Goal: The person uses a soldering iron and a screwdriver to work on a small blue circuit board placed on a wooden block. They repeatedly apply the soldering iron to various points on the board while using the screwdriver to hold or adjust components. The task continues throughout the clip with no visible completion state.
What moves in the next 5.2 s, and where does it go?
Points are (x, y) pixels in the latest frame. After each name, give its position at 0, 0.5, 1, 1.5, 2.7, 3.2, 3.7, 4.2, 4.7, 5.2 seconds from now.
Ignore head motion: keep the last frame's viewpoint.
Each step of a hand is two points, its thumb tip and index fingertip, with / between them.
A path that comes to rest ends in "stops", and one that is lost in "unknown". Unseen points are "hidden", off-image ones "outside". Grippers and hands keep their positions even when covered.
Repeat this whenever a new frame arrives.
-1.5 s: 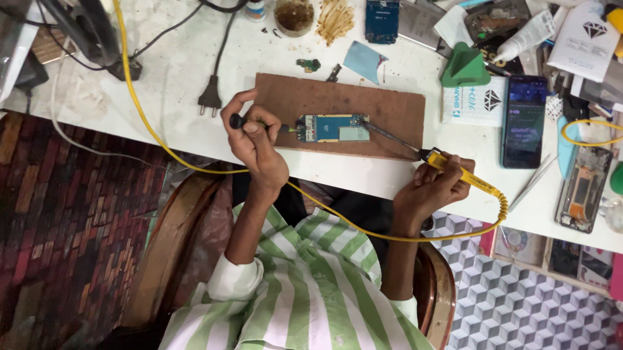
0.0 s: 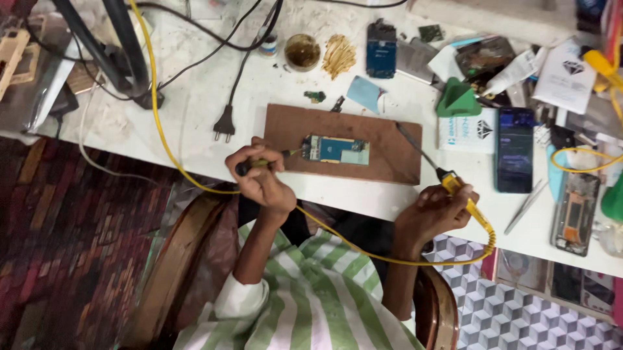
yellow soldering iron: (451, 183) (444, 186) (391, 178) (385, 175) (389, 173) (386, 172) (384, 175) (398, 176) (449, 111) (414, 61)
black and yellow screwdriver: (265, 161) (273, 157) (271, 156) (269, 154) stops
left hand: (253, 166)/(260, 148) (270, 158)/(277, 142) (269, 157)/(275, 139) (265, 154)/(274, 137) (265, 154)/(273, 136) (266, 153)/(274, 137) (267, 154)/(274, 136) (264, 152)/(274, 134) (262, 148)/(272, 130) (260, 145)/(269, 129)
right hand: (473, 192)/(454, 193) (470, 190)/(444, 191) (412, 177)/(400, 179) (404, 174)/(394, 178) (407, 173)/(394, 177) (407, 171)/(395, 177) (403, 172)/(395, 182) (418, 178)/(406, 182) (488, 117)/(457, 106) (435, 57)/(432, 64)

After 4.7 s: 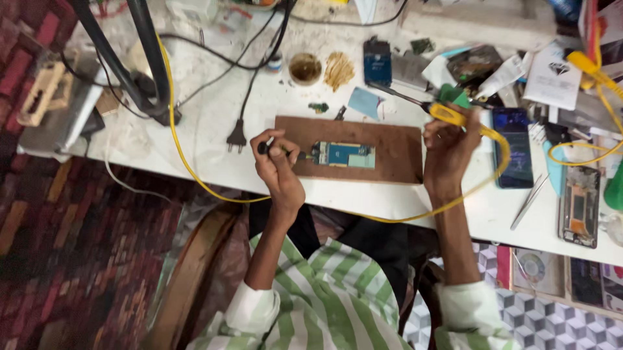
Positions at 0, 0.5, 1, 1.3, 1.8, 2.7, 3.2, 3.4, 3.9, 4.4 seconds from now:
yellow soldering iron: (442, 112) (406, 71) (399, 73) (405, 91) (404, 80) (400, 91) (406, 77) (399, 85) (399, 95) (458, 189)
right hand: (477, 113)/(448, 107) (425, 65)/(422, 72) (417, 72)/(417, 76) (430, 81)/(426, 90) (420, 79)/(422, 88) (419, 86)/(425, 96) (423, 76)/(426, 87) (419, 80)/(422, 91) (423, 85)/(424, 96) (470, 202)/(462, 196)

